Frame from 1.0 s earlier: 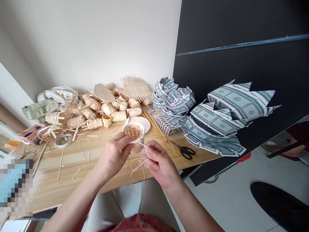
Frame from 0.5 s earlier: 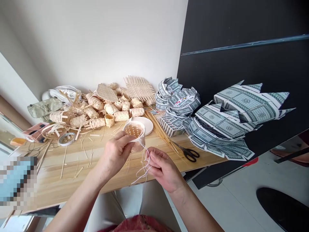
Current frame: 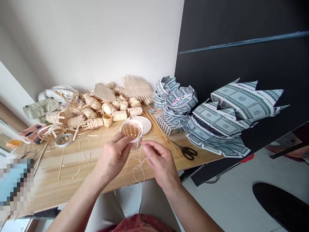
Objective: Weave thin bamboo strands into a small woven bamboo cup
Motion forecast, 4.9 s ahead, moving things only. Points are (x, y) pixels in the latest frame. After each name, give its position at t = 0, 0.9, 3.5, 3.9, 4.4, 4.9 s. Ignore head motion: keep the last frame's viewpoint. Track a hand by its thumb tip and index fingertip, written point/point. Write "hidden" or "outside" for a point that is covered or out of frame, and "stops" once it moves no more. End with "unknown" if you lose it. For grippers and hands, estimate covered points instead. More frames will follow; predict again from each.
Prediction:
small woven bamboo cup: (131, 133) (133, 135) (124, 152) (128, 155) (126, 140) (120, 126)
thin white string: (140, 164) (140, 162) hidden (135, 169) (130, 160) (123, 164)
left hand: (131, 142)/(136, 141) (128, 142)/(134, 140) (124, 152)/(118, 160) (131, 153)/(134, 157) (124, 139)/(124, 142) (118, 132)/(117, 128)
right hand: (144, 145)/(141, 145) (147, 151)/(148, 157) unknown

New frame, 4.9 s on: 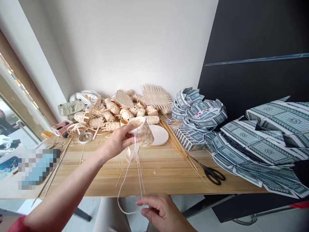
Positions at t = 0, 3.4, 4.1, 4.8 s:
small woven bamboo cup: (141, 132) (143, 149) (141, 156) (146, 148)
thin white string: (138, 171) (166, 186) (151, 182) (146, 177)
left hand: (140, 138)/(137, 133) (136, 147)/(140, 146) (137, 153)/(140, 151) (138, 156)/(137, 155)
right hand: (142, 210)/(135, 207) (208, 172)/(209, 179) (148, 155)/(152, 157) (150, 153)/(147, 156)

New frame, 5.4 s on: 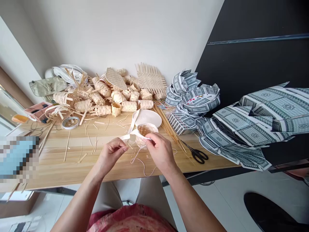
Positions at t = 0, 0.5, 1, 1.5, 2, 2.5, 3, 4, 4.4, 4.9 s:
small woven bamboo cup: (145, 135) (144, 137) (145, 135) (143, 139) (146, 142) stops
thin white string: (141, 162) (141, 162) (141, 162) (141, 161) (142, 156) (139, 149) (142, 155) stops
left hand: (129, 147)/(124, 155) (134, 144)/(135, 142) (133, 143)/(132, 150) (132, 138)/(127, 145) (131, 137)/(128, 142) (136, 142)/(140, 142) (133, 146)/(136, 142) (143, 149)/(146, 152) (137, 147)/(139, 153) (136, 142)/(135, 149)
right hand: (147, 138)/(144, 142) (146, 140)/(144, 145) (146, 140)/(142, 143) (145, 143)/(146, 150) (150, 142)/(148, 144) (138, 146)/(136, 151) (146, 146)/(140, 147) (147, 147)/(145, 151) (143, 149)/(143, 153) (144, 148)/(141, 151)

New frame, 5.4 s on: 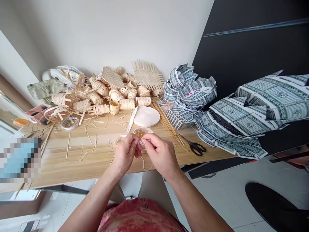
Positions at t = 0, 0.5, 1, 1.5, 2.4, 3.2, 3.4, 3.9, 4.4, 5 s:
small woven bamboo cup: (142, 135) (142, 135) (142, 135) (142, 135) (142, 135) (142, 135) (142, 135) (142, 135) (142, 135) (135, 162)
left hand: (139, 138)/(138, 145) (143, 141)/(144, 143) (142, 140)/(142, 145) (141, 136)/(138, 139) (142, 143)/(143, 146) (142, 141)/(140, 148) (142, 142)/(140, 148) (142, 148)/(144, 152) (140, 147)/(144, 151) (136, 143)/(137, 149)
right hand: (144, 139)/(140, 143) (150, 137)/(146, 141) (154, 137)/(151, 142) (147, 147)/(142, 152) (149, 140)/(146, 148) (142, 145)/(142, 146) (146, 142)/(147, 145) (150, 145)/(146, 149) (148, 145)/(143, 150) (151, 142)/(152, 147)

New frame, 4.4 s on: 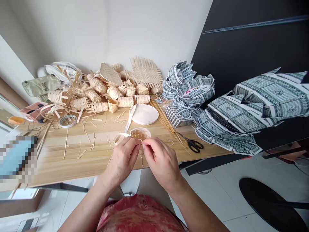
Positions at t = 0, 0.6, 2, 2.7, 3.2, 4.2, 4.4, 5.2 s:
small woven bamboo cup: (140, 136) (133, 160) (138, 152) (137, 149) (137, 151) (136, 150) (136, 150) (132, 150)
thin white string: (141, 148) (141, 143) (140, 137) (139, 137) (141, 137) (139, 137) (135, 139) (130, 137)
left hand: (139, 145)/(142, 149) (134, 140)/(135, 146) (139, 140)/(140, 141) (135, 136)/(139, 138) (136, 138)/(140, 142) (133, 135)/(131, 143) (132, 134)/(131, 142) (127, 133)/(127, 141)
right hand: (147, 143)/(141, 147) (150, 140)/(150, 144) (141, 130)/(140, 133) (143, 135)/(137, 136) (147, 134)/(144, 138) (146, 136)/(144, 142) (140, 139)/(136, 139) (129, 142)/(129, 137)

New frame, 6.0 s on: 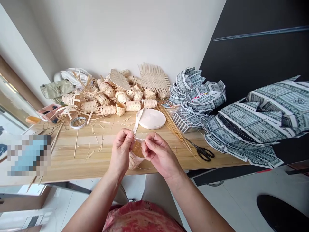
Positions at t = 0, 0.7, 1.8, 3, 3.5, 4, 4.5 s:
thin white string: (139, 140) (146, 144) (145, 143) (149, 150) (133, 142) (131, 142) (136, 142)
left hand: (133, 131)/(131, 141) (136, 141)/(135, 149) (126, 134)/(126, 143) (126, 131)/(132, 147) (124, 131)/(137, 147) (123, 135)/(138, 150) (129, 134)/(142, 153)
right hand: (146, 140)/(148, 144) (153, 130)/(155, 135) (157, 136)/(158, 142) (161, 148)/(162, 156) (143, 144)/(135, 140) (136, 142)/(131, 144) (145, 140)/(141, 147)

